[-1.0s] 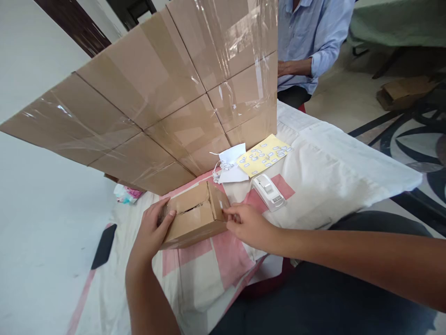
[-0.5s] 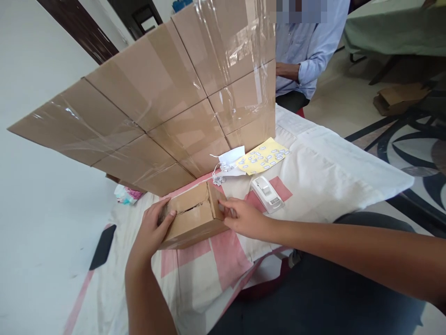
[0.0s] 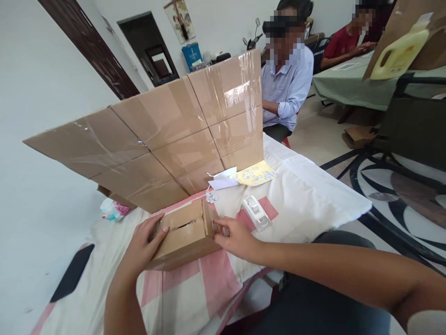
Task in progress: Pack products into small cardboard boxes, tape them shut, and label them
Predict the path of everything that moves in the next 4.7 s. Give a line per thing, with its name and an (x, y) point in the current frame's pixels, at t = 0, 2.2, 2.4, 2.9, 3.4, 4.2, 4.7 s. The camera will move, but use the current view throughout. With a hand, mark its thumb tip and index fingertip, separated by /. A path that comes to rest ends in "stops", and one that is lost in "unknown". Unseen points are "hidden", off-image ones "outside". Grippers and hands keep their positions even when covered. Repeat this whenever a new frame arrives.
small squarish cardboard box with label: (185, 234) (282, 140) stops
long cardboard box with pen marks: (105, 191) (105, 191) (105, 191) (111, 186) (105, 185) (58, 280) (181, 227)
colorful wet wipes pack: (114, 209) (114, 209) (114, 209) (111, 206) (109, 206) (111, 330) hidden
left hand: (166, 227)/(164, 216) (131, 251)/(139, 252) (111, 238)/(111, 238) (105, 205)/(104, 206) (93, 207)/(105, 206) outside unknown
right hand: (217, 238)/(213, 233) (249, 159)/(269, 136) (187, 193)/(188, 174) (96, 205)/(111, 192) (104, 202)/(113, 200) (104, 302)/(113, 301) (214, 250)/(222, 250)

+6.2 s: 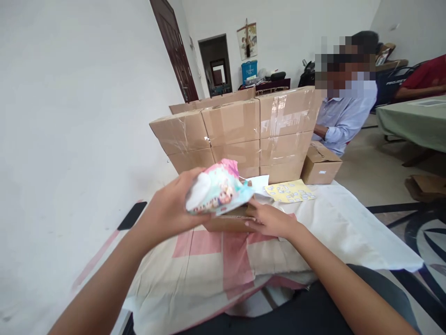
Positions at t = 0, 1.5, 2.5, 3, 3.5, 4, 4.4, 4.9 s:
long cardboard box with pen marks: (230, 220) (218, 225) (220, 223) (222, 222) (218, 220) (218, 226) (220, 221) (220, 221)
colorful wet wipes pack: (218, 189) (233, 223) hidden hidden hidden hidden hidden hidden
left hand: (211, 217)/(207, 174) (223, 227)/(230, 218) (192, 225)/(198, 210) (206, 234)/(207, 217) (202, 233)/(198, 218) (199, 236)/(192, 218) (200, 234)/(194, 216) (195, 232)/(188, 214)
right hand: (247, 224)/(250, 226) (239, 231)/(247, 223) (239, 218)/(234, 217) (251, 216)/(245, 210) (292, 222)/(289, 222) (289, 224)/(287, 226) (285, 224)/(285, 228) (285, 221)/(287, 229)

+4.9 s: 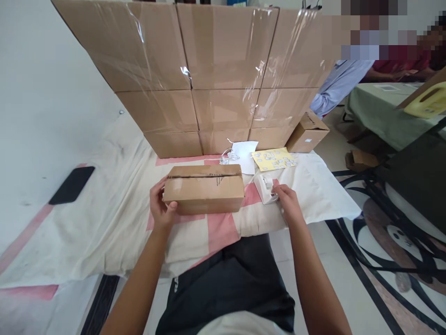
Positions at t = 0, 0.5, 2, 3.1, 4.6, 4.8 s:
right hand: (273, 186)/(273, 194) (273, 188)/(273, 195) (274, 187)/(273, 193) (274, 192)/(281, 202) (272, 197)/(279, 208) (271, 197)/(279, 208)

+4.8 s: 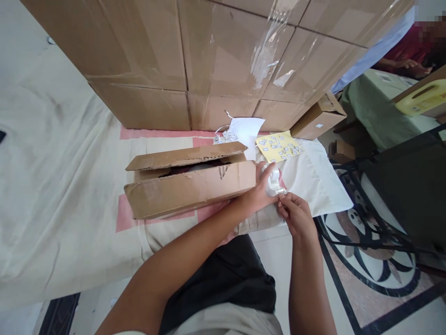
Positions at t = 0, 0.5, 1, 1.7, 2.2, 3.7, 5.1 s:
long cardboard box with pen marks: (190, 181) (190, 181) (190, 181) (190, 181) (190, 181) (198, 171) (201, 174)
left hand: (281, 195)/(274, 165) (281, 196)/(275, 165) (279, 195)/(274, 165) (285, 201)/(287, 203) (296, 216)/(291, 217) (153, 175)/(145, 171) (161, 169)/(146, 139)
right hand: (278, 194)/(285, 206) (279, 195)/(287, 207) (278, 196)/(287, 209) (284, 212)/(287, 223) (284, 214)/(286, 219) (231, 181)/(220, 167) (233, 181)/(224, 169)

